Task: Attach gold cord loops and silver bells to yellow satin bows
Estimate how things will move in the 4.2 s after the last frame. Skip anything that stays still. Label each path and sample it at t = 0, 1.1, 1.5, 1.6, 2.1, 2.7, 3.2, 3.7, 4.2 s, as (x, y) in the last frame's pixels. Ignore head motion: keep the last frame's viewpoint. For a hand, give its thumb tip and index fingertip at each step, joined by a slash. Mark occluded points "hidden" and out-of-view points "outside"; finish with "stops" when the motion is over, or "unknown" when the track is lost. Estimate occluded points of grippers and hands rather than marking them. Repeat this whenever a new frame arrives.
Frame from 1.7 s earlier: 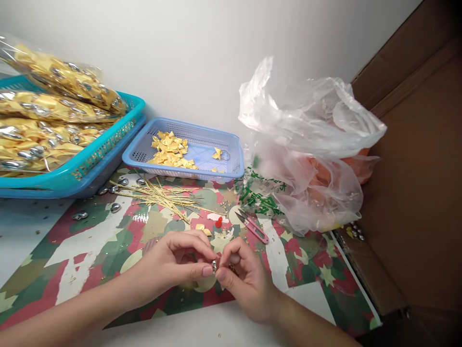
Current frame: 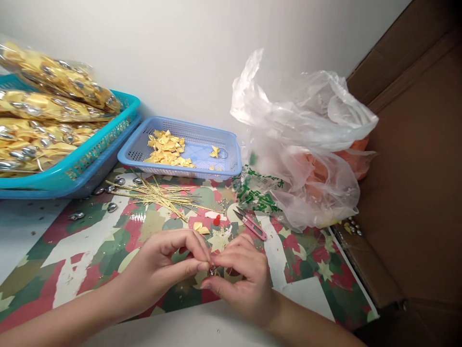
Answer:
yellow satin bow: (201, 228) (201, 228) (201, 228) (201, 228) (200, 237) (192, 223) (195, 242) stops
small silver bell: (212, 271) hidden hidden (203, 285) (203, 285) hidden hidden hidden hidden
thin gold cord: (228, 273) (197, 245) (184, 265) (203, 262) (197, 273) (211, 234) hidden hidden hidden
left hand: (206, 260)/(200, 274) (183, 244)/(166, 230) (199, 261)/(205, 239) (193, 243)/(198, 231) (197, 232)/(191, 243) (191, 224)/(196, 225) (200, 238)/(192, 242) (203, 241)/(190, 248) (204, 243)/(191, 249)
right hand: (198, 283)/(204, 267) (201, 279)/(204, 246) (225, 280)/(209, 285) (237, 270)/(220, 273) (261, 266)/(245, 270) (226, 232)/(219, 251) (215, 246)/(213, 264) (214, 248)/(213, 268) (215, 248)/(214, 270)

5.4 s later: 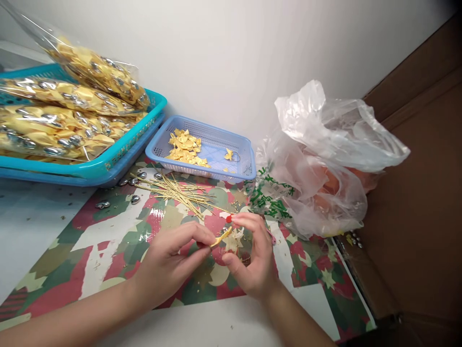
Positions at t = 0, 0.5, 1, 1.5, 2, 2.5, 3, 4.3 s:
yellow satin bow: (222, 237) (226, 244) (236, 202) (209, 207) (183, 199) (196, 193) (191, 191) hidden
small silver bell: hidden (224, 235) (211, 225) (195, 213) (174, 198) (190, 191) hidden hidden
thin gold cord: hidden hidden (250, 190) (253, 193) (277, 181) (261, 183) (266, 175) (231, 227)
left hand: (209, 244)/(212, 253) (212, 245)/(217, 253) (218, 200)/(218, 211) (207, 204)/(209, 210) (193, 191)/(193, 195) (193, 179)/(201, 176) (204, 200)/(197, 188) outside/(226, 265)
right hand: (225, 250)/(228, 227) (223, 243)/(227, 248) (257, 176)/(254, 180) (374, 143)/(385, 142) (413, 139)/(398, 146) (357, 139)/(348, 146) (366, 135)/(351, 145) (243, 151)/(245, 162)

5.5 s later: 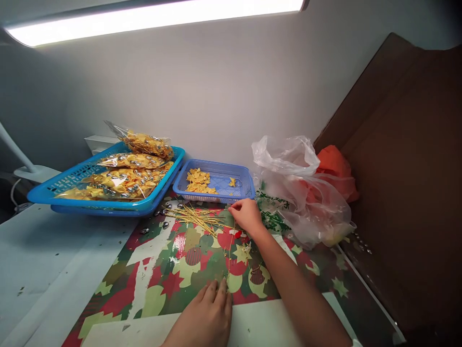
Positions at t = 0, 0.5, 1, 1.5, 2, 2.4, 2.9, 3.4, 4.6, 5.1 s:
thin gold cord: (230, 249) (226, 272) (227, 258) stops
gold cord loop: hidden hidden (208, 209) (212, 206) (206, 199) (203, 207) (209, 209) (217, 216) (211, 209) (213, 217)
left hand: (221, 327)/(232, 296) (226, 297)/(218, 280) (195, 208)/(192, 195) (205, 199)/(200, 214) (206, 197)/(204, 196) (207, 197)/(205, 197) (209, 201)/(209, 200) (207, 205)/(212, 204) (205, 205)/(206, 210) (203, 202)/(207, 209)
right hand: (231, 209)/(229, 212) (213, 224)/(213, 226) (222, 205)/(220, 208) (224, 207)/(217, 208) (209, 206)/(216, 208) (201, 214)/(212, 221) (210, 206)/(222, 215) (215, 206)/(226, 216) (206, 213)/(222, 210) (209, 209)/(220, 209)

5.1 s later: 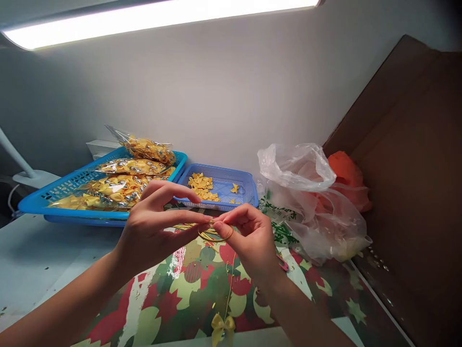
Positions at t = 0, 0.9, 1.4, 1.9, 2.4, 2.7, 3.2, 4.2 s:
yellow satin bow: (223, 328) (223, 328) (223, 328) (227, 335) (222, 221) (218, 221) stops
gold cord loop: (216, 233) (224, 229) (229, 223) (230, 220) (236, 222) (229, 229) (225, 230) (221, 230)
left hand: (205, 216)/(209, 224) (207, 223)/(205, 218) (216, 306)/(214, 299) (224, 325)/(210, 330) (219, 217)/(210, 228) (216, 216)/(212, 226) (224, 227)/(218, 225) (223, 225)/(221, 224)
right hand: (212, 225)/(224, 225) (212, 227)/(231, 216) (224, 216)/(239, 209) (224, 215)/(239, 208) (227, 220)/(244, 206) (224, 223)/(238, 213) (226, 223)/(239, 218) (221, 223)/(234, 218)

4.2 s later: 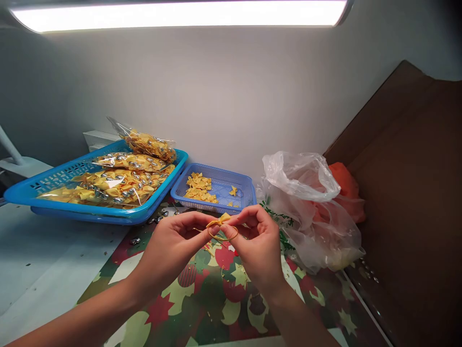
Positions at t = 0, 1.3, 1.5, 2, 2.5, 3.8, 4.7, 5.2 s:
yellow satin bow: (219, 222) (220, 221) (220, 221) (213, 226) (217, 243) (213, 234) (212, 227) (206, 220)
gold cord loop: (222, 233) (223, 233) (222, 233) (216, 224) (222, 242) (223, 237) (231, 221) (232, 230)
left hand: (225, 229)/(222, 227) (220, 229)/(217, 227) (219, 228)/(217, 227) (213, 230)/(209, 237) (210, 243)/(210, 254) (204, 235)/(204, 240) (204, 230)/(204, 236) (206, 224)/(201, 226)
right hand: (223, 226)/(237, 223) (223, 225)/(237, 223) (221, 226)/(235, 224) (218, 227)/(213, 232) (227, 243)/(235, 256) (230, 230)/(241, 251) (252, 207)/(253, 220) (272, 208)/(264, 216)

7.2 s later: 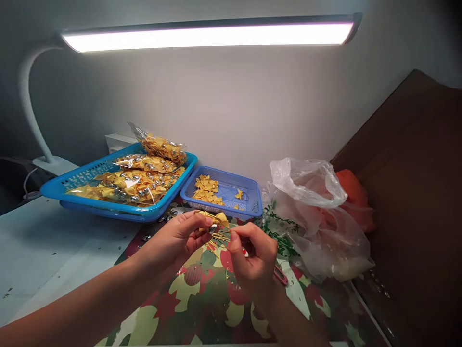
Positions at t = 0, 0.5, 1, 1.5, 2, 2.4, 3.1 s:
right hand: (235, 235)/(229, 243) (236, 234)/(230, 245) (235, 234)/(230, 246) (234, 231)/(226, 238) (231, 228)/(227, 231) (229, 227)/(230, 233) (233, 228)/(232, 236)

